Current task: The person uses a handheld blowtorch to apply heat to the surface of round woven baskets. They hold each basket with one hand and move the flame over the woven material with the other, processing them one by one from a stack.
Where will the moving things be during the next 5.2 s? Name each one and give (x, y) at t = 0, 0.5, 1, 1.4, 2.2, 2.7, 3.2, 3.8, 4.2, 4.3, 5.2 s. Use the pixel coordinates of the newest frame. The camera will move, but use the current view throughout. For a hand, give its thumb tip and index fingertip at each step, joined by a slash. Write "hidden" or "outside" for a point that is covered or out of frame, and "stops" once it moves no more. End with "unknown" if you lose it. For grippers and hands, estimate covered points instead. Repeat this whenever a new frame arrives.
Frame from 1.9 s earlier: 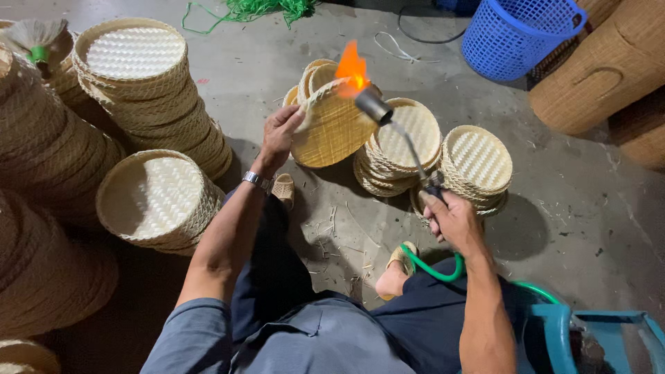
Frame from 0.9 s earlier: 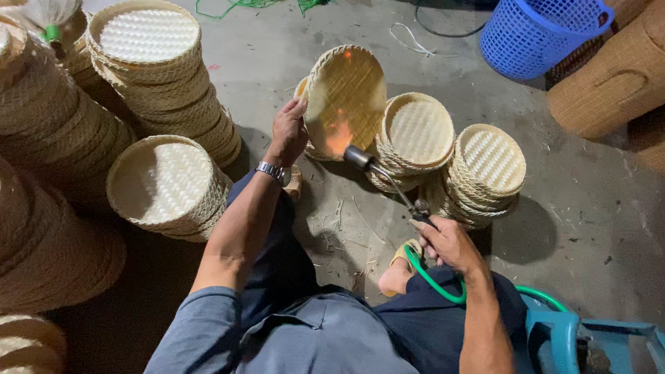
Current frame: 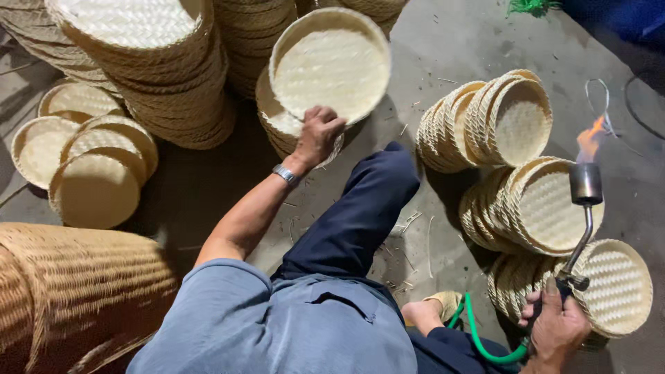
gas blowtorch with green hose: (584, 239) (586, 245) (626, 274) (561, 257) (618, 275) (636, 240) (615, 191) (559, 223) (575, 204) (594, 208) (638, 282)
round woven basket: (330, 68) (308, 92) (319, 89) stops
round woven basket: (558, 206) (558, 206) (558, 206) (558, 206) (558, 206) (558, 206) (558, 206) (558, 206) (558, 206) (558, 206) (546, 197)
left hand: (339, 127)/(343, 124) (317, 137)/(323, 135) (380, 125)/(376, 93) (531, 145)/(554, 121) (525, 151)/(546, 134) (527, 148)/(542, 134) (525, 152)/(542, 136) (530, 150)/(541, 137) (526, 176)/(538, 164) (518, 182)/(529, 173) (492, 199)/(504, 203)
right hand: (551, 281)/(534, 298) (553, 292)/(538, 306) (582, 308)/(570, 319) (548, 295)/(545, 304) (602, 302)/(596, 317) (618, 264)/(615, 279) (596, 216)/(593, 231) (555, 256)/(565, 274) (568, 233)/(574, 241) (577, 238)/(583, 251) (595, 308)/(585, 314)

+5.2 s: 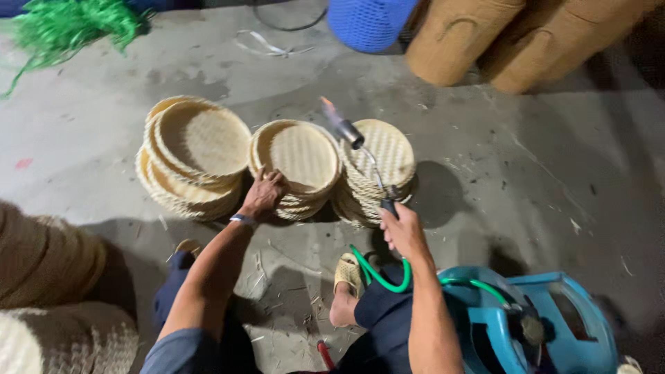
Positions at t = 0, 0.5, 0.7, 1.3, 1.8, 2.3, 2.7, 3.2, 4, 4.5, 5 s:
gas blowtorch with green hose: (376, 169) (365, 163) (308, 183) (316, 170) (324, 167) (278, 183) (289, 174) (309, 211) (330, 209) (367, 164) (362, 162)
round woven basket: (297, 157) (254, 143) (246, 143) (230, 142) (220, 148) (216, 148) (224, 148) (203, 132) (206, 134) (237, 156) (289, 189)
left hand: (277, 195)/(286, 186) (215, 155)/(222, 150) (193, 165)/(202, 157) (161, 160)/(173, 152) (161, 162)/(173, 155) (170, 162)/(179, 160) (166, 164)/(178, 157) (143, 168)/(150, 156) (133, 168)/(144, 158) (174, 195)/(195, 183) (234, 226)/(237, 213)
right hand: (380, 211)/(382, 219) (369, 210)/(368, 217) (339, 227)/(342, 233) (330, 217)/(337, 232) (336, 211)/(342, 224) (312, 226)/(324, 239) (310, 218)/(317, 227) (330, 245)/(337, 258) (349, 251)/(351, 260) (346, 222)/(347, 221) (341, 227)/(349, 222)

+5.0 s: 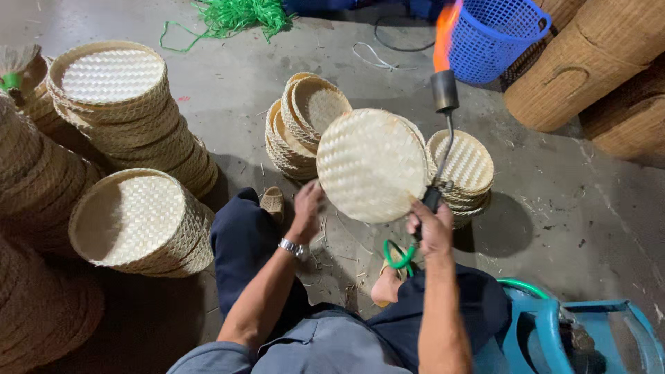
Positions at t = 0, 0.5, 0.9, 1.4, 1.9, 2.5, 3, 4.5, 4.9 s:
gas blowtorch with green hose: (447, 151) (440, 162) (422, 175) (381, 191) (403, 167) (412, 170) (394, 162) (394, 185) (376, 177)
round woven basket: (372, 165) (374, 206) (335, 174) (321, 150) (327, 150) (312, 123) (316, 118) (299, 103) (315, 115)
left hand: (318, 185)/(321, 178) (331, 165)/(347, 158) (327, 152)/(334, 154) (306, 146)/(315, 139) (290, 141)/(297, 145) (262, 130)/(269, 121) (270, 129)/(276, 120) (245, 111)/(251, 106) (270, 116)/(278, 113)
right hand: (413, 203)/(420, 202) (430, 220)/(438, 216) (427, 220)/(430, 237) (398, 233)/(405, 237) (413, 205)/(416, 221) (427, 211)/(431, 232) (407, 200)/(414, 218) (417, 218)/(422, 239) (397, 209)/(406, 228)

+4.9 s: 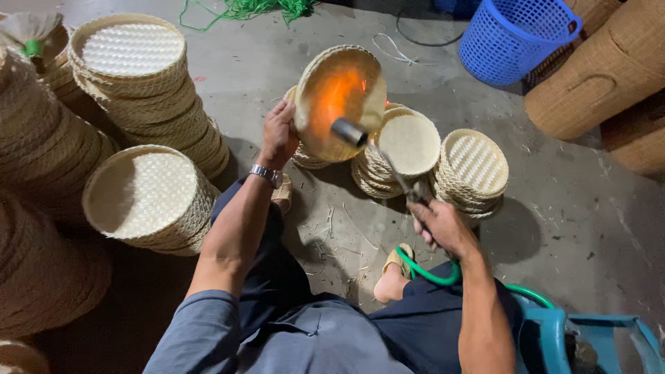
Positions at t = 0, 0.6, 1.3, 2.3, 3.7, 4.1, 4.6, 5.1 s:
gas blowtorch with green hose: (395, 171) (421, 165) (423, 157) (490, 153) (439, 164) (399, 158) (414, 144) (426, 137)
round woven basket: (340, 103) (277, 81) (122, 194) (130, 191) stops
round woven basket: (406, 142) (406, 142) (406, 142) (406, 142) (316, 83) (306, 69) (318, 82) (327, 94)
left hand: (291, 101)/(300, 99) (276, 116)/(278, 105) (169, 219)/(171, 219) (370, 161)/(364, 146) (292, 129)/(283, 126) (292, 118)/(283, 114) (292, 125)/(288, 112) (294, 129)/(292, 117)
right hand: (414, 206)/(421, 226) (429, 205)/(431, 223) (430, 202)/(432, 218) (467, 195)/(466, 206) (434, 205)/(433, 209) (410, 206)/(411, 213) (422, 186)/(425, 201) (434, 174)/(437, 191)

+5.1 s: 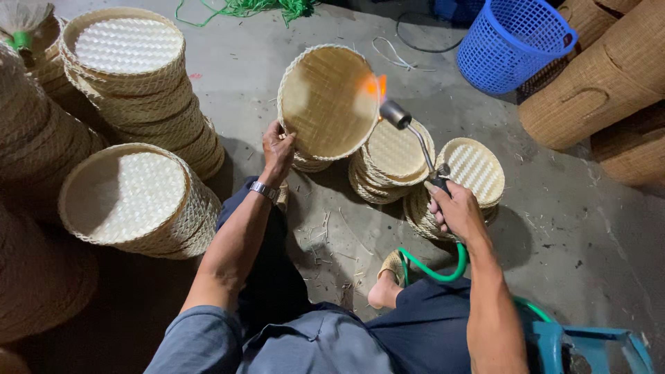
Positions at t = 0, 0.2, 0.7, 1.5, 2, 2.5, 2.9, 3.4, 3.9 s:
gas blowtorch with green hose: (424, 149) (424, 136) (426, 140) (394, 142) (410, 172) (390, 159) (455, 160) (435, 168) (404, 178)
round woven basket: (328, 102) (331, 113) (331, 125) (333, 136) (330, 103) (345, 138) (377, 159) (369, 231) (366, 181)
left hand: (292, 134)/(291, 121) (294, 137)/(291, 123) (287, 130)/(288, 125) (291, 137)/(293, 131) (297, 132)/(293, 125) (325, 185)/(319, 178) (349, 210)/(346, 200) (329, 186)/(331, 163) (322, 173)/(323, 172)
right hand: (430, 186)/(433, 202) (433, 179)/(434, 196) (441, 181)/(442, 197) (411, 183)/(413, 196) (416, 217)/(416, 228) (396, 205)/(398, 206) (403, 203)/(414, 207) (415, 228)/(423, 222) (415, 225)/(416, 239)

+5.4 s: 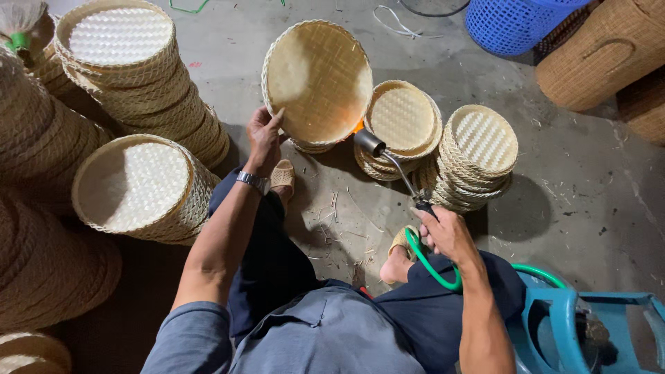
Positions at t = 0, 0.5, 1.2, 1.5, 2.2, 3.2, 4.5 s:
gas blowtorch with green hose: (400, 171) (412, 160) (412, 132) (433, 158) (411, 167) (392, 148) (407, 138)
round woven basket: (317, 82) (319, 92) (323, 110) (324, 111) (316, 105) (327, 115) (317, 99)
left hand: (281, 109)/(279, 104) (275, 98)/(270, 94) (283, 99)/(278, 93) (288, 88)/(289, 77) (313, 94)/(313, 78) (287, 119)/(295, 108) (264, 111)/(269, 99)
right hand: (419, 211)/(417, 221) (426, 199)/(428, 215) (424, 179)/(425, 197) (446, 199)/(444, 212) (434, 210)/(432, 226) (406, 190)/(407, 210) (423, 183)/(425, 200)

